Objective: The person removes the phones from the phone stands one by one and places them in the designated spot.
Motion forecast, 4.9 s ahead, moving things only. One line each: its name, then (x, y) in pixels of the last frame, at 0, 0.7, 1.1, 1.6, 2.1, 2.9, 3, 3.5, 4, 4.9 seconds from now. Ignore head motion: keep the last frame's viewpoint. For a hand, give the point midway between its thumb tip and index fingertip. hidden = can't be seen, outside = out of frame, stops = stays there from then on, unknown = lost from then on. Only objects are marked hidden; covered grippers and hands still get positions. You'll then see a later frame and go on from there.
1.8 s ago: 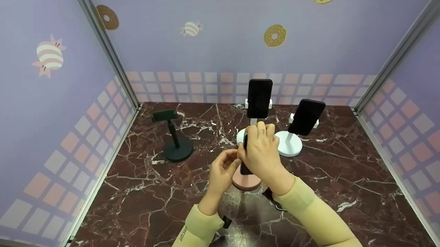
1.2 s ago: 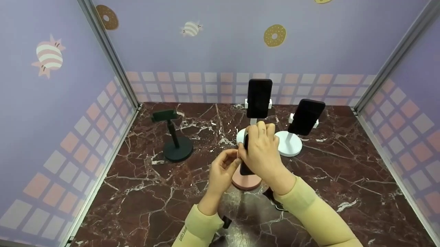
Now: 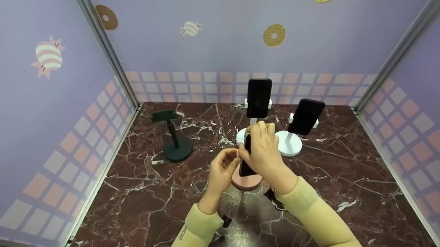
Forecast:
black phone with pale green edge: (255, 154) (253, 155) (253, 155) (253, 154) (256, 147) (265, 141) (269, 140) (280, 141) (288, 144) (295, 157)
pink phone stand: (247, 177) (246, 177) (246, 177) (246, 176) (247, 171) stops
right hand: (243, 135) (241, 136) (241, 136) (241, 136) (246, 130) (263, 122) (266, 121) (279, 123) (289, 126) (296, 137)

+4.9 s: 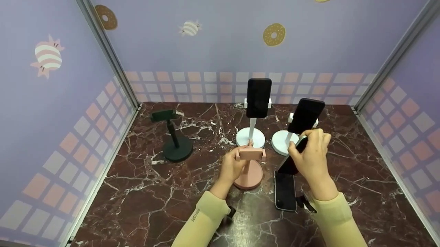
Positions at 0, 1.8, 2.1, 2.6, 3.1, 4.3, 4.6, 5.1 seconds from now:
black phone with pale green edge: (295, 157) (309, 183) (311, 186) (311, 187) (308, 188) stops
pink phone stand: (248, 168) (219, 142) (212, 137) (206, 134) stops
left hand: (246, 149) (213, 128) (207, 123) (203, 121) stops
right hand: (295, 137) (300, 161) (300, 165) (299, 166) (296, 167) (292, 171) stops

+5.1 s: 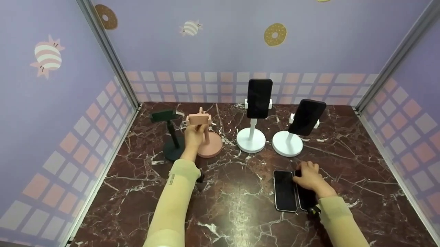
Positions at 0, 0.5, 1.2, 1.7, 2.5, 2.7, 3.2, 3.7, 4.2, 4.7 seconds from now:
left hand: (203, 123) (204, 122) (203, 124) (203, 130) (233, 121) (239, 114) (244, 103) (245, 101) (245, 102) (243, 107)
right hand: (293, 171) (294, 171) (295, 171) (294, 164) (273, 131) (270, 120) (269, 103) (267, 99) (265, 102) (264, 107)

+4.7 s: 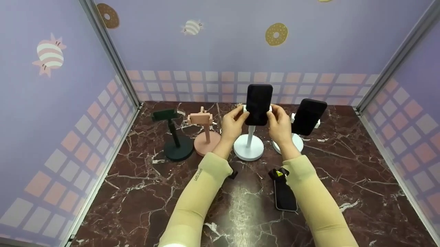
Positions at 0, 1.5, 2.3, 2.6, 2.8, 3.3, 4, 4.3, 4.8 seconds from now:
black phone: (258, 105) (256, 128) stops
white phone stand: (251, 134) (248, 155) stops
left hand: (244, 106) (240, 129) stops
right hand: (265, 106) (264, 128) (264, 130) (263, 130) (266, 124) (252, 108) (238, 110) stops

